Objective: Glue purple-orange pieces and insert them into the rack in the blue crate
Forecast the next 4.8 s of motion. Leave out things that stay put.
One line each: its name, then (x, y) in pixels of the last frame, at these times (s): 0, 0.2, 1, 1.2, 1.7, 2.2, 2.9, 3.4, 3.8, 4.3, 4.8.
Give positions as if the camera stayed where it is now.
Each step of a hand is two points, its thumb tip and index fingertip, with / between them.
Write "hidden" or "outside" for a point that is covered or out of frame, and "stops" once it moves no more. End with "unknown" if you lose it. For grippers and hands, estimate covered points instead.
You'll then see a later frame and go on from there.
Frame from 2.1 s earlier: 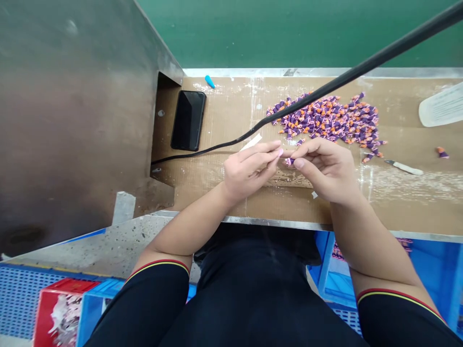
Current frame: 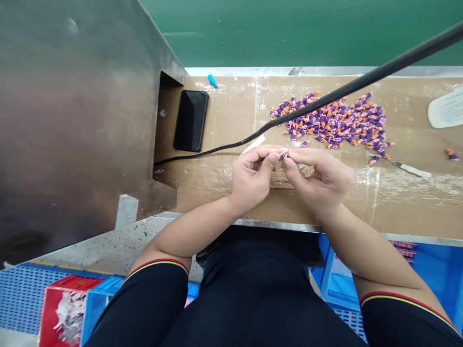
purple-orange toy piece: (286, 155) (285, 155) (294, 150) (302, 151) (417, 265) (397, 221) (382, 203) (404, 265) (383, 265) (353, 260) (310, 203)
small pink plastic part: (282, 154) (282, 154) (293, 148) (300, 149) (357, 191) (394, 219) (379, 201) (379, 237) (380, 262) (344, 257) (304, 203)
left hand: (284, 152)/(285, 157) (285, 154)/(288, 158) (287, 168)/(301, 146) (289, 174)/(301, 145) (288, 170)/(284, 144) (287, 167)/(289, 147) (290, 166)/(286, 149) (288, 167)/(284, 151) (290, 175)/(289, 157) (337, 264)/(367, 271) (304, 214)/(319, 211)
right hand: (280, 163)/(282, 159) (279, 162)/(281, 161) (294, 155)/(289, 159) (306, 155)/(301, 156) (419, 262)/(421, 266) (398, 228)/(391, 226) (382, 208)/(383, 204) (396, 257)/(401, 261) (385, 266)/(380, 261) (344, 257)/(339, 252) (318, 201)/(303, 200)

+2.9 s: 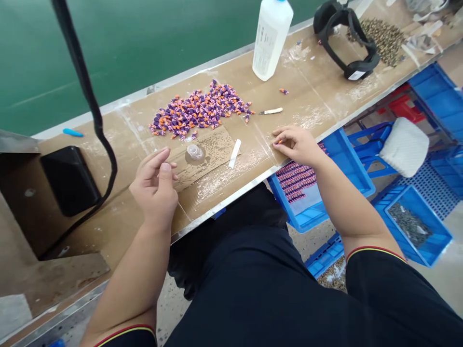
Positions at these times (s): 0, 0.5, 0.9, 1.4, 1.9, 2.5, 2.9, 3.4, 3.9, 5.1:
purple-orange toy piece: (273, 145) (321, 172) (309, 182) (236, 191) (189, 176) (199, 144) (197, 150) (198, 149) (197, 150) (183, 164)
small pink plastic part: (271, 145) (292, 166) (307, 182) (231, 194) (186, 180) (161, 161) (153, 160) (157, 160) (156, 161) (164, 164)
left hand: (169, 162)/(166, 152) (169, 163)/(166, 154) (178, 168)/(173, 156) (237, 203)/(234, 191) (194, 187)/(186, 177) (163, 164)/(165, 153) (152, 162)/(164, 160) (154, 161)/(169, 160) (154, 162)/(168, 161) (156, 165)/(175, 166)
right hand: (276, 147)/(275, 145) (313, 171)/(320, 172) (307, 182)/(310, 181) (231, 195)/(231, 194) (184, 171)/(198, 179) (199, 144)/(198, 144) (199, 150)/(196, 152) (199, 149)/(196, 149) (198, 151)/(194, 152) (180, 170)/(184, 166)

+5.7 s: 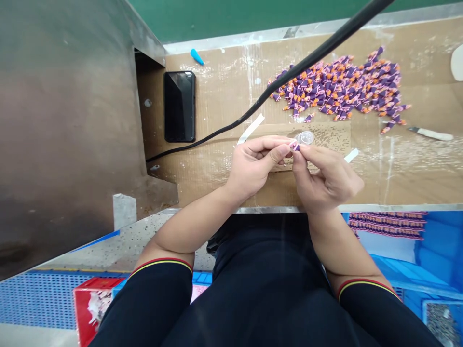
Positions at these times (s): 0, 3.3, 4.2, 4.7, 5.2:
purple-orange toy piece: (297, 147) (366, 233) (358, 235) stops
left hand: (299, 147)/(295, 149) (261, 180)/(253, 161) (255, 185)/(257, 170) (256, 185)/(258, 169) (254, 182)/(251, 167)
right hand: (292, 153)/(293, 151) (360, 232)/(356, 232) (351, 224)/(350, 233) (355, 232)/(355, 241) (355, 237)/(352, 233)

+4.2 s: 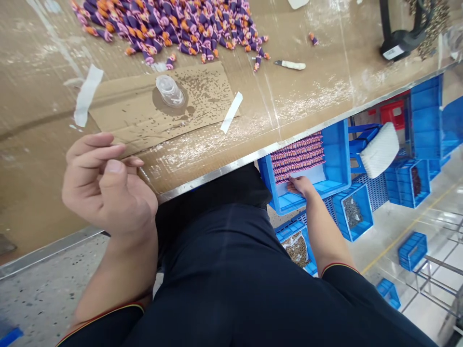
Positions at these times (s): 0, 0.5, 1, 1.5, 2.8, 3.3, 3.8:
right hand: (283, 174)/(285, 182) (288, 179)/(289, 186) (289, 183)/(286, 181) (289, 182)/(287, 182) stops

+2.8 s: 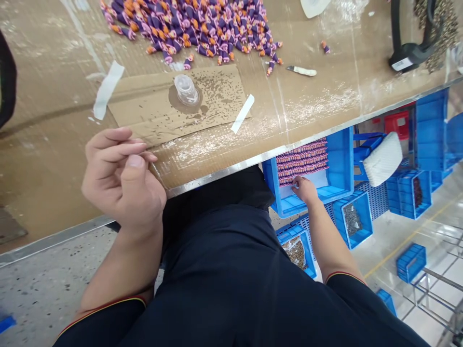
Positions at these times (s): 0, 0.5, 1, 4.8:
right hand: (293, 187)/(291, 184) (294, 185)/(290, 184) (295, 185)/(291, 184) (182, 90)/(184, 105)

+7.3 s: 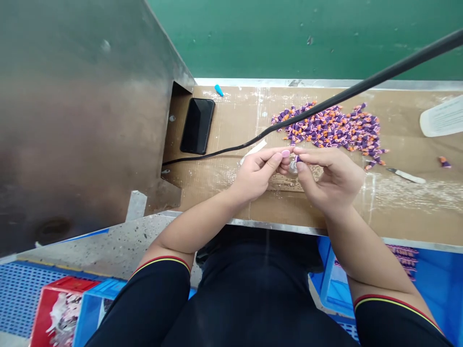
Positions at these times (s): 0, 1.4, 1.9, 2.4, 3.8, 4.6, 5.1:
purple-orange toy piece: (298, 159) (294, 159) (297, 159) (326, 162) (359, 266) (357, 264) (354, 264)
small pink plastic part: (286, 152) (290, 159) (293, 158) (322, 160) hidden hidden hidden
left hand: (290, 153)/(296, 151) (297, 165)/(298, 163) (292, 169)/(297, 159) (291, 169)/(297, 148) (279, 164)/(279, 151) (279, 166)/(282, 151) (275, 165)/(276, 149)
right hand: (294, 163)/(295, 162) (291, 164)/(290, 166) (293, 163)/(291, 165) (322, 168)/(321, 164) (363, 270)/(355, 265) (356, 266)/(351, 261) (355, 263)/(345, 271)

